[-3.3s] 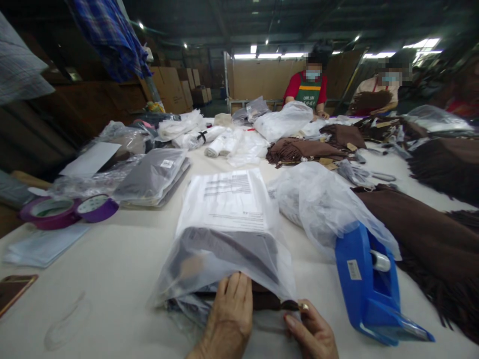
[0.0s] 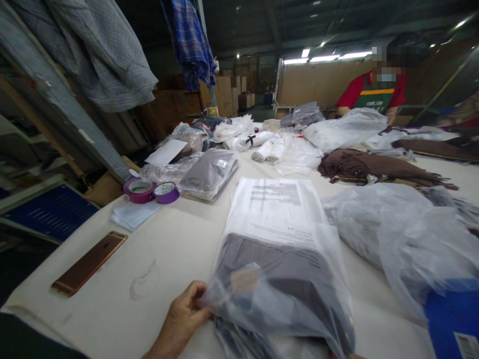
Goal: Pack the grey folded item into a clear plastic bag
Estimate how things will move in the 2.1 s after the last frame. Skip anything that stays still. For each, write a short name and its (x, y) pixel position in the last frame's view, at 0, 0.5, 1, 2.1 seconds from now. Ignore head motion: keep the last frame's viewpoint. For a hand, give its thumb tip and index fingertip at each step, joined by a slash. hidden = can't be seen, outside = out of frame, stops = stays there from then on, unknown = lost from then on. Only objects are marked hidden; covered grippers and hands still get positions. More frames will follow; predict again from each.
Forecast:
clear plastic bag: (279, 274) (278, 267) (279, 267) (274, 262)
left hand: (210, 308)/(209, 299) (216, 294)/(209, 303) (222, 292)/(206, 304) (223, 294)/(221, 297)

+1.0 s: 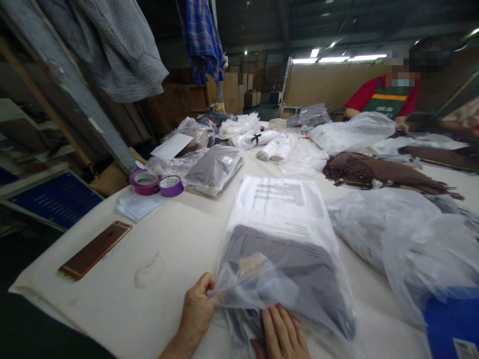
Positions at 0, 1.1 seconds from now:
left hand: (226, 286)/(210, 296) (228, 287)/(225, 290)

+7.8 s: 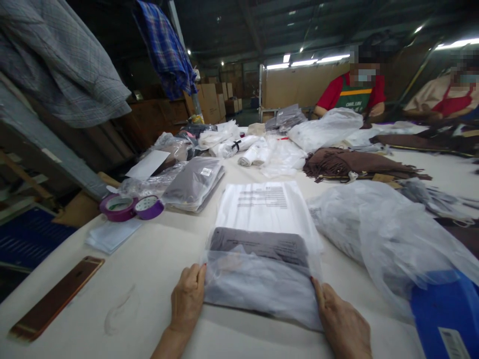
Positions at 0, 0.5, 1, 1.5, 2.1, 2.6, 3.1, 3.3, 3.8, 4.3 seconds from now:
left hand: (201, 268)/(201, 281) (218, 268)/(222, 253) (267, 282)/(272, 256) (267, 281)/(272, 258) (264, 280)/(269, 258) (265, 280)/(270, 258) (269, 283)/(273, 256) stops
right hand: (325, 298)/(315, 293) (334, 305)/(310, 285) (325, 287)/(326, 295) outside unknown

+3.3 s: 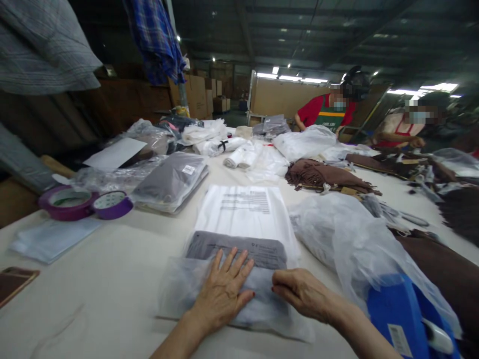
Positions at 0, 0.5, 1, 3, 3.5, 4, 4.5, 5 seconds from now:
left hand: (250, 292)/(255, 262) (250, 293)/(254, 262) (251, 290)/(254, 262) (184, 267)/(194, 255) (187, 270)/(198, 253) stops
right hand: (277, 286)/(284, 300) (273, 269)/(278, 273) (256, 300)/(264, 273) unknown

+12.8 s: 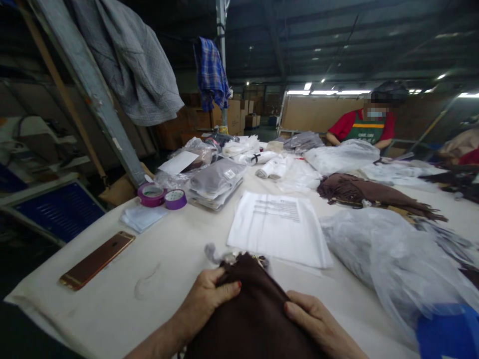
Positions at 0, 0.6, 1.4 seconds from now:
brown fringed purse: (249, 314) (242, 327) (240, 351)
left hand: (243, 289)/(245, 287) (234, 294)/(237, 295) (243, 353)/(244, 320)
right hand: (275, 305)/(274, 323) outside/(271, 331) outside/(277, 342)

